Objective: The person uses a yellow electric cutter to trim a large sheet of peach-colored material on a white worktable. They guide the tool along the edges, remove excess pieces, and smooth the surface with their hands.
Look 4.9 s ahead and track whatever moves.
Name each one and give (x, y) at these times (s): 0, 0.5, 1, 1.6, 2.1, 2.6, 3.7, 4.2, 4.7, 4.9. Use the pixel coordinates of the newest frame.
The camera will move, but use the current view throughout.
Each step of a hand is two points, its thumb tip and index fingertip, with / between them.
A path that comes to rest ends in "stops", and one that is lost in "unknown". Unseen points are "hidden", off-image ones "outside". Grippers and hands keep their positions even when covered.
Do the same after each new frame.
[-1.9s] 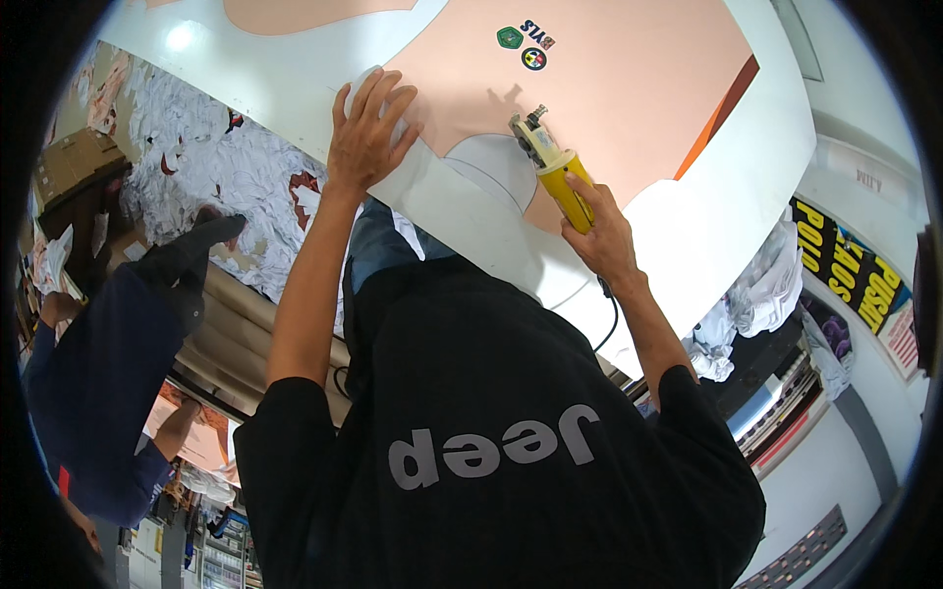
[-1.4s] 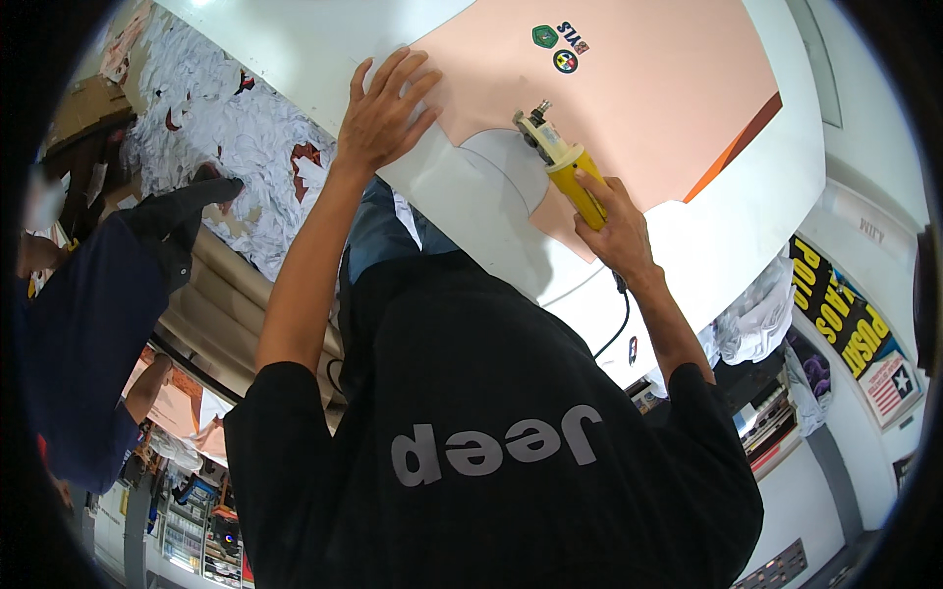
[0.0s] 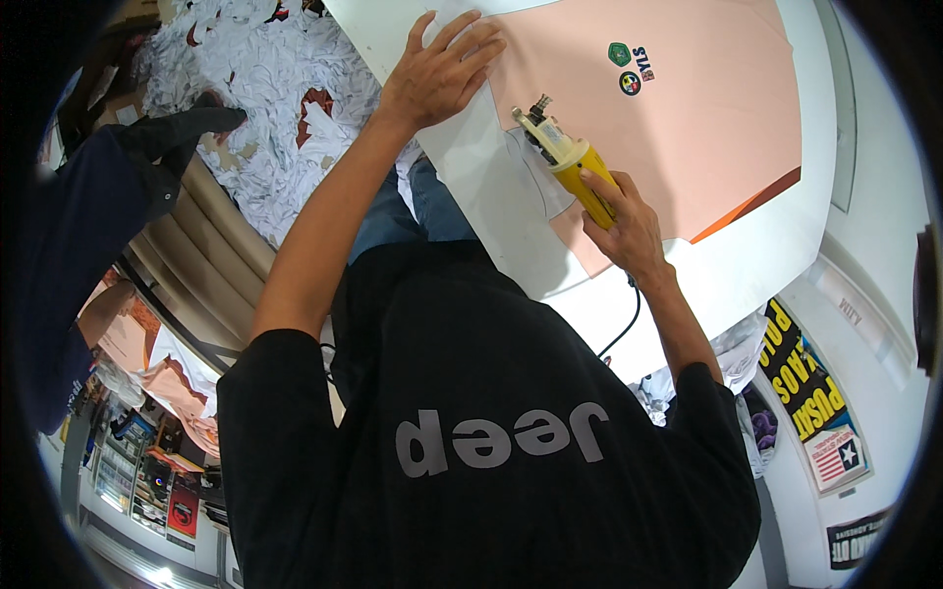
yellow electric cutter: (572, 162) (564, 162) (544, 228) (527, 213) (529, 181) (528, 159) (506, 60) (509, 10) outside outside
small white neckline offcut: (528, 174) (528, 174) (506, 214) (322, 142) (315, 134) (315, 134) hidden hidden hidden hidden
left hand: (485, 68)/(500, 45) (483, 69)/(495, 42) (479, 74)/(495, 41) (333, 173)/(312, 175) (295, 169)/(293, 175) (313, 161)/(313, 164) (321, 43)/(282, 27) (420, 30)/outside (419, 42)/(442, 4) (416, 41)/(440, 4)
right hand: (588, 217)/(580, 171) (581, 216)/(570, 175) (549, 278)/(558, 236) (514, 267)/(541, 223) (519, 237)/(540, 187) (516, 219)/(539, 166) (495, 126)/(517, 64) (492, 66)/(525, 13) (516, 47)/outside (525, 50)/outside

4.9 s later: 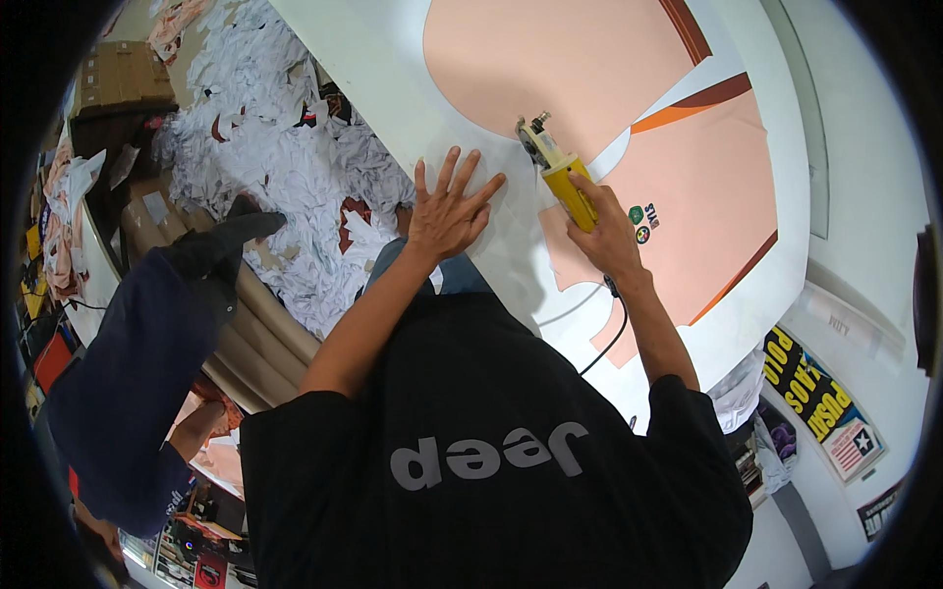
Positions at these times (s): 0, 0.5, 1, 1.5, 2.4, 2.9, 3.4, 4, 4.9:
yellow electric cutter: (561, 172) (555, 161) (534, 147) (501, 125) (465, 70) (469, 19) outside (470, 22) (436, 14)
left hand: (484, 209)/(503, 178) (487, 211)/(504, 181) (491, 210)/(508, 180) (499, 210)/(511, 179) (491, 234)/(495, 193) (476, 223)/(494, 182) (453, 209)/(478, 177) (432, 98)/(429, 67) (412, 81)/(405, 50)
right hand: (572, 225)/(573, 175) (580, 209)/(568, 165) (559, 196)/(544, 147) (517, 178)/(511, 121) (455, 123)/(481, 72) (454, 64)/(487, 18) (451, 17)/outside (488, 66)/(484, 18) (456, 52)/(445, 7)

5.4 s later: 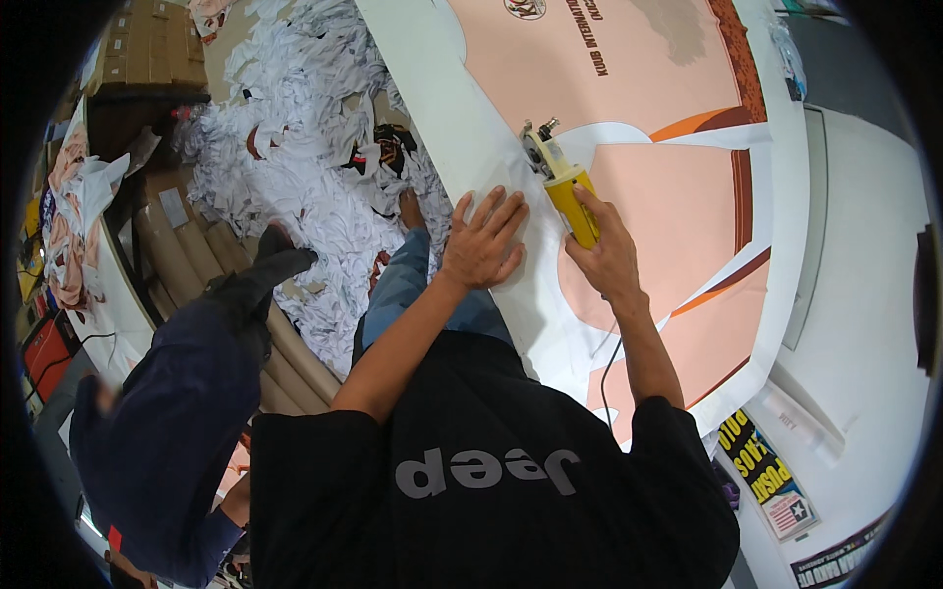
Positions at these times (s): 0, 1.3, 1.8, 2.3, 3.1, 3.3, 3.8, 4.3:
yellow electric cutter: (564, 184) (503, 127) (489, 119) (489, 106) (490, 50) (487, 30) (464, 9) (455, 19)
long white offcut strip: (525, 287) (420, 213) hidden hidden hidden hidden hidden hidden
left hand: (517, 247)/(523, 207) (376, 229)/(368, 202) (344, 210)/(335, 205) (340, 200)/(333, 197) (318, 232)/(313, 233) (311, 243)/(309, 248) (320, 218)/(320, 221) (310, 204)/(309, 210)
right hand: (572, 242)/(577, 187) (502, 188)/(521, 125) (473, 173)/(506, 118) (465, 166)/(504, 111) (489, 108)/(505, 48) (489, 84)/(500, 27) (473, 58)/(477, 3) (448, 72)/(465, 15)

